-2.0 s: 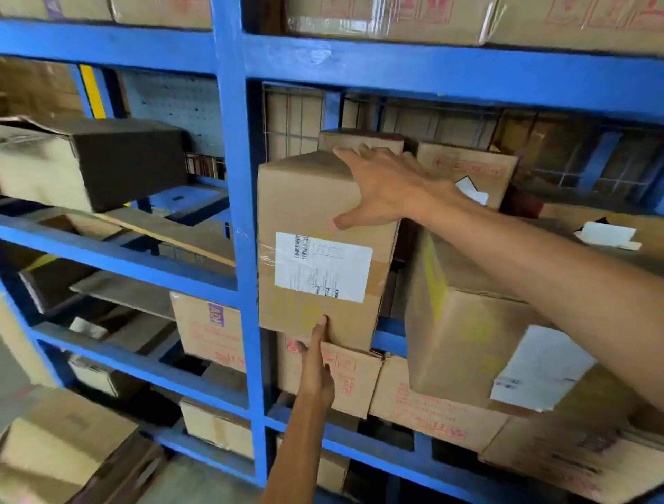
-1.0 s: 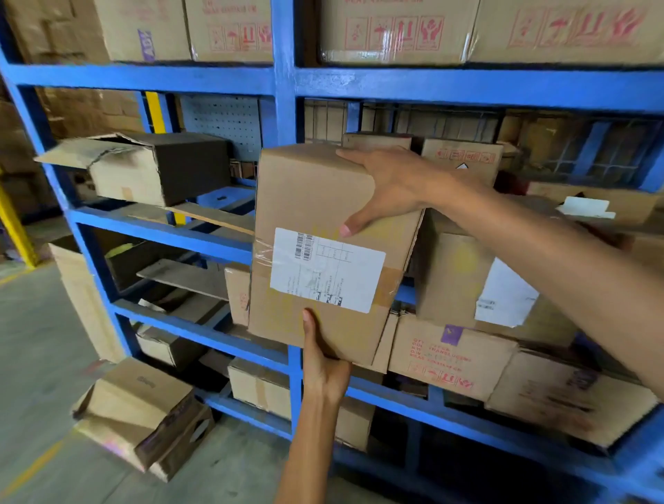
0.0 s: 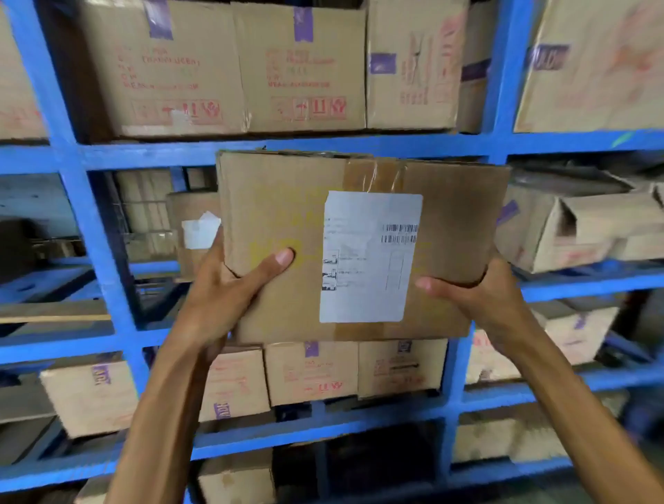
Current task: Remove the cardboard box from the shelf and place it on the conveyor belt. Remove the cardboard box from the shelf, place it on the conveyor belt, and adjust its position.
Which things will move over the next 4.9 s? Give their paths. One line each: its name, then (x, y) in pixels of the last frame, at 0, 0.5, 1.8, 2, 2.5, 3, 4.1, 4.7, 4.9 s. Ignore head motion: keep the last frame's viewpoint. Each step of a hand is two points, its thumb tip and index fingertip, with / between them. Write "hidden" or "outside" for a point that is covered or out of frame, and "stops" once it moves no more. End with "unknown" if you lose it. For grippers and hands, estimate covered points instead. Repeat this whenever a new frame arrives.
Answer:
taped cardboard box with white barcode label: (358, 247) (651, 240) hidden hidden hidden hidden hidden hidden hidden
left hand: (286, 252)/(268, 225) (570, 232)/(538, 211) unknown
right hand: (421, 284)/(445, 233) outside unknown

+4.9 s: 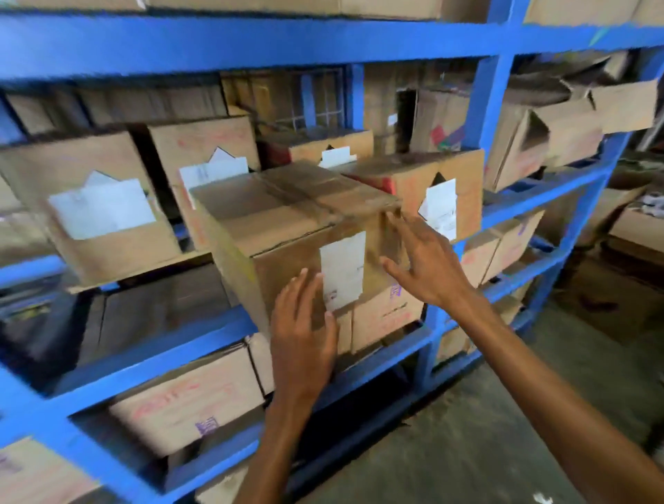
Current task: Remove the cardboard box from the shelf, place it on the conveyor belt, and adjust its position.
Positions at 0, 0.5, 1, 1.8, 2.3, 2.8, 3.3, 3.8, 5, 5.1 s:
taped cardboard box with yellow stripe and torn label: (301, 244) (305, 246) (285, 287) outside outside hidden hidden hidden hidden hidden
left hand: (326, 312)/(311, 275) (308, 283)/(232, 257) (240, 345)/(194, 310) outside outside outside outside outside unknown
right hand: (382, 258)/(393, 214) (358, 235)/(399, 199) (344, 315)/(362, 267) outside/(491, 481) outside unknown

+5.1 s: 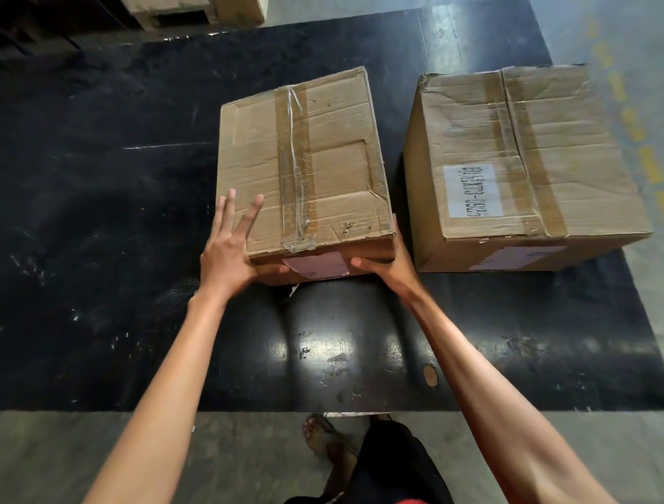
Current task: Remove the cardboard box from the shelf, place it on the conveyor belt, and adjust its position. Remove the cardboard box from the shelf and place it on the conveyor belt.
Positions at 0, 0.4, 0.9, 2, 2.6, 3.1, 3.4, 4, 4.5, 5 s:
taped cardboard box with yellow stripe and torn label: (305, 179) (286, 183) (255, 226) (239, 228) (310, 232) (337, 185) (346, 182) (355, 203) hidden hidden
left hand: (290, 266)/(257, 193) (270, 287)/(221, 224) (258, 305)/(217, 249) (224, 327)/(178, 277) (294, 311)/(245, 244) (307, 260)/(269, 199) (310, 258)/(274, 196) (189, 343)/(127, 308) outside unknown
right hand: (348, 266)/(386, 222) (318, 256)/(369, 181) (308, 285)/(347, 212) (314, 296)/(332, 223) (375, 289)/(391, 229) (399, 245)/(404, 187) (406, 244)/(410, 192) (227, 272)/(217, 222) outside unknown

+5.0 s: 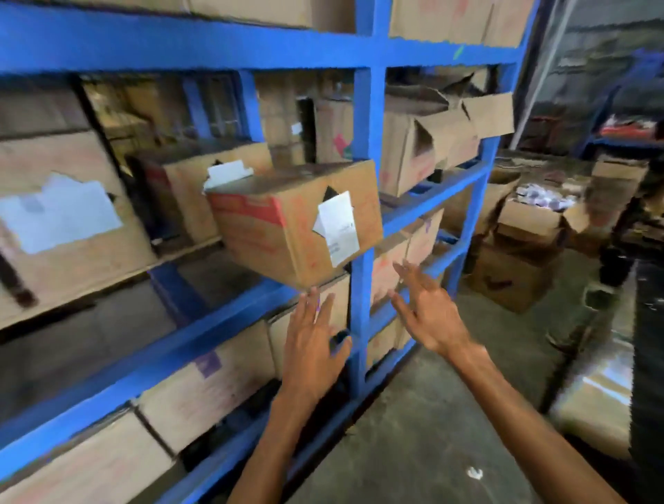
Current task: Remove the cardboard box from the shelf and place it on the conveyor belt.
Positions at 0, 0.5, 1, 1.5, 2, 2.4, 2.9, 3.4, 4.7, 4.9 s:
Gladwey cardboard box with red tape: (301, 220) (301, 220) (305, 216) (315, 217) (323, 240) (324, 245) (325, 256) (482, 378) hidden hidden
left hand: (348, 334)/(328, 294) (308, 310)/(270, 272) (323, 238)/(257, 222) (318, 256)/(257, 231) (314, 279)/(238, 240) (318, 272)/(291, 213) (350, 262)/(334, 200) (519, 429)/(504, 323) outside outside
right hand: (392, 290)/(397, 262) (342, 260)/(353, 230) (346, 219)/(370, 195) (355, 237)/(380, 217) (359, 276)/(396, 246) (359, 273)/(340, 275) (350, 292)/(334, 288) (492, 436)/(459, 409) unknown

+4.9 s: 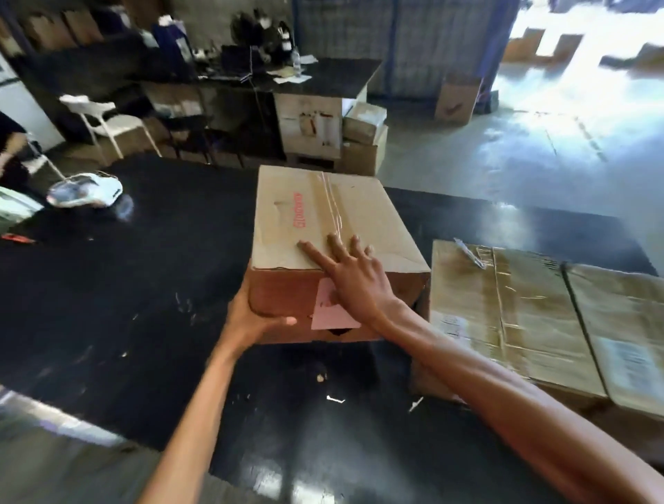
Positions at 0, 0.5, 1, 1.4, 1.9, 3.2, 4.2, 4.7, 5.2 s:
Gladwey cardboard box with red tape: (334, 249) (327, 292) (336, 284) (336, 297) (350, 294) (396, 357) hidden hidden hidden
left hand: (301, 324)/(269, 269) (303, 350)/(277, 281) (300, 339)/(287, 276) (301, 349)/(286, 285) (310, 349)/(301, 301) outside unknown
right hand: (330, 292)/(304, 235) (333, 322)/(313, 288) (368, 343)/(366, 292) (373, 352)/(371, 303) (387, 360)/(383, 306) outside unknown

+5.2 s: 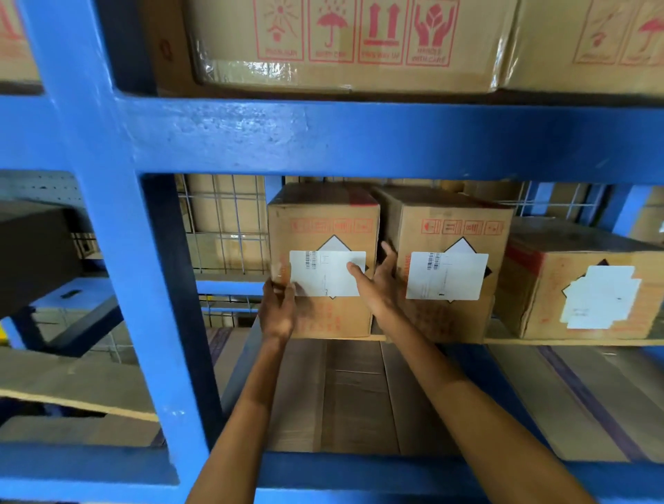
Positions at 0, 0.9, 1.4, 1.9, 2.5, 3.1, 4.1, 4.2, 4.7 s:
lubrication cleaner cardboard box with red print: (325, 262) (321, 290) (321, 289) (321, 299) (346, 454) hidden hidden hidden hidden
left hand: (291, 284)/(285, 282) (290, 331)/(262, 324) (257, 372)/(301, 353) (282, 363)/(306, 336) outside unknown
right hand: (351, 264)/(383, 245) (343, 278)/(392, 228) (305, 268)/(308, 192) (327, 291)/(303, 205) (363, 449)/(314, 262) unknown

